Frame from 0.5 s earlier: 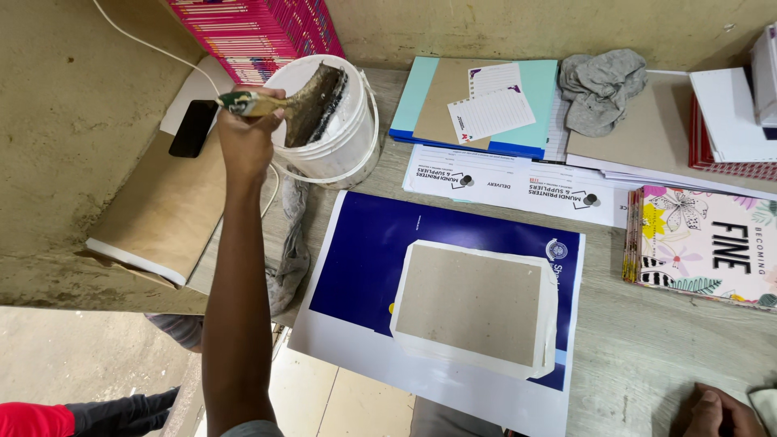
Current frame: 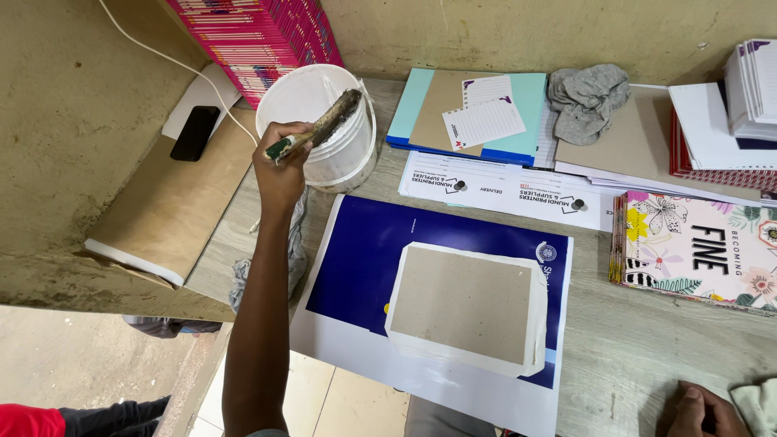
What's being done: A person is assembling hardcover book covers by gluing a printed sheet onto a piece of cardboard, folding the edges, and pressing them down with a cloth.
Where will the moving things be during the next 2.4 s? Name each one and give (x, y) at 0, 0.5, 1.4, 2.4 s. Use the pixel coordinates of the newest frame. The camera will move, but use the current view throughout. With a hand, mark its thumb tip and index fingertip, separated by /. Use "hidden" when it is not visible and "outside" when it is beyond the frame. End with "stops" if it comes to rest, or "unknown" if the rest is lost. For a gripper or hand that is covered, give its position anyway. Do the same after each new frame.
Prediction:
wide glue brush with green-tipped wooden handle: (321, 126) (337, 119) (270, 117) (310, 102)
left hand: (309, 140)/(305, 131) (325, 134)/(324, 128) (248, 121)/(236, 129) (278, 102)/(276, 108)

